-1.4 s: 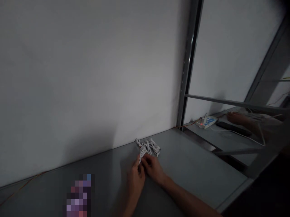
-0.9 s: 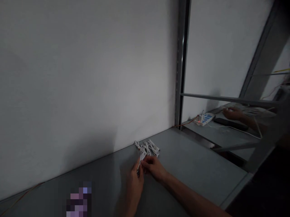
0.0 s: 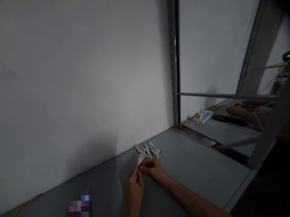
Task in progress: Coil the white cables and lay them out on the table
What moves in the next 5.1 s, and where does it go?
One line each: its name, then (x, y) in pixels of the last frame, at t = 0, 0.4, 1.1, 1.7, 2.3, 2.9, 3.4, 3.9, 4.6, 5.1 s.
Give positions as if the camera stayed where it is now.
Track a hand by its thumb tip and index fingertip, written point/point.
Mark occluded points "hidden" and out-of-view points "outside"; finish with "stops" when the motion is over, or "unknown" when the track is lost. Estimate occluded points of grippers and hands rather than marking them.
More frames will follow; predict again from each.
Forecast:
right hand: (140, 169)/(141, 169) (140, 167)/(143, 170) (141, 167)/(143, 172) (140, 165)/(145, 171) (140, 167)/(143, 173) (141, 166)/(143, 173) (145, 166)/(146, 171) (140, 169)/(143, 176) (139, 169)/(144, 174) (140, 171)/(145, 177)

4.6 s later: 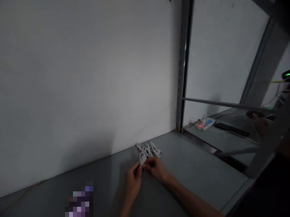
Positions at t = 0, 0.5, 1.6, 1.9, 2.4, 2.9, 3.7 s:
coiled white cable: (142, 162) (142, 164) (142, 167) (142, 167) (141, 167) stops
left hand: (142, 164)/(143, 161) (142, 166)/(144, 163) (142, 167)/(145, 167) (142, 166)/(145, 168) (142, 166)/(144, 167) (140, 163)/(141, 165) (140, 163)/(141, 164)

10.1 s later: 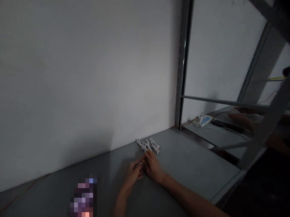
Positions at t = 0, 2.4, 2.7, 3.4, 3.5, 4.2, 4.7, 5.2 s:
left hand: (145, 162)/(145, 163) (141, 163)/(141, 167) (142, 161)/(144, 165) (142, 160)/(143, 156) (141, 160)/(142, 155) (143, 157)/(140, 151) (144, 159)/(143, 156) (139, 161)/(146, 157)

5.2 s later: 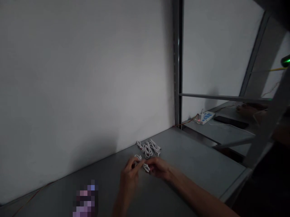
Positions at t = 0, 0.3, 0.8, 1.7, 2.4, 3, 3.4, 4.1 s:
coiled white cable: (143, 164) (140, 163) (140, 166) (140, 166) (143, 164) (141, 163) (139, 167) (139, 169)
left hand: (139, 166)/(146, 160) (135, 158)/(135, 156) (141, 164)/(141, 158) (136, 158)/(138, 164) (142, 165)/(142, 164) (140, 164)/(143, 162) unknown

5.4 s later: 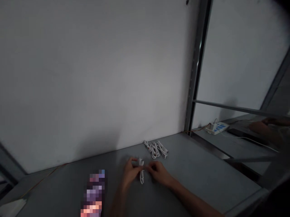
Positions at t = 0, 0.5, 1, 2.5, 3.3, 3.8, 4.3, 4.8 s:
coiled white cable: (142, 171) (133, 172) (130, 169) (133, 162) (128, 167) stops
coiled white cable: (148, 146) (146, 145) hidden (145, 162) (144, 164) (146, 164) (147, 164) (144, 168)
left hand: (142, 166)/(138, 161) (133, 166)/(131, 168) (130, 167)/(129, 165) (132, 162)/(134, 161) (144, 162)/(146, 169) (146, 161)/(148, 162) (147, 162)/(148, 160) (144, 159)/(145, 157)
right hand: (146, 166)/(149, 173) (147, 149)/(145, 146) unknown

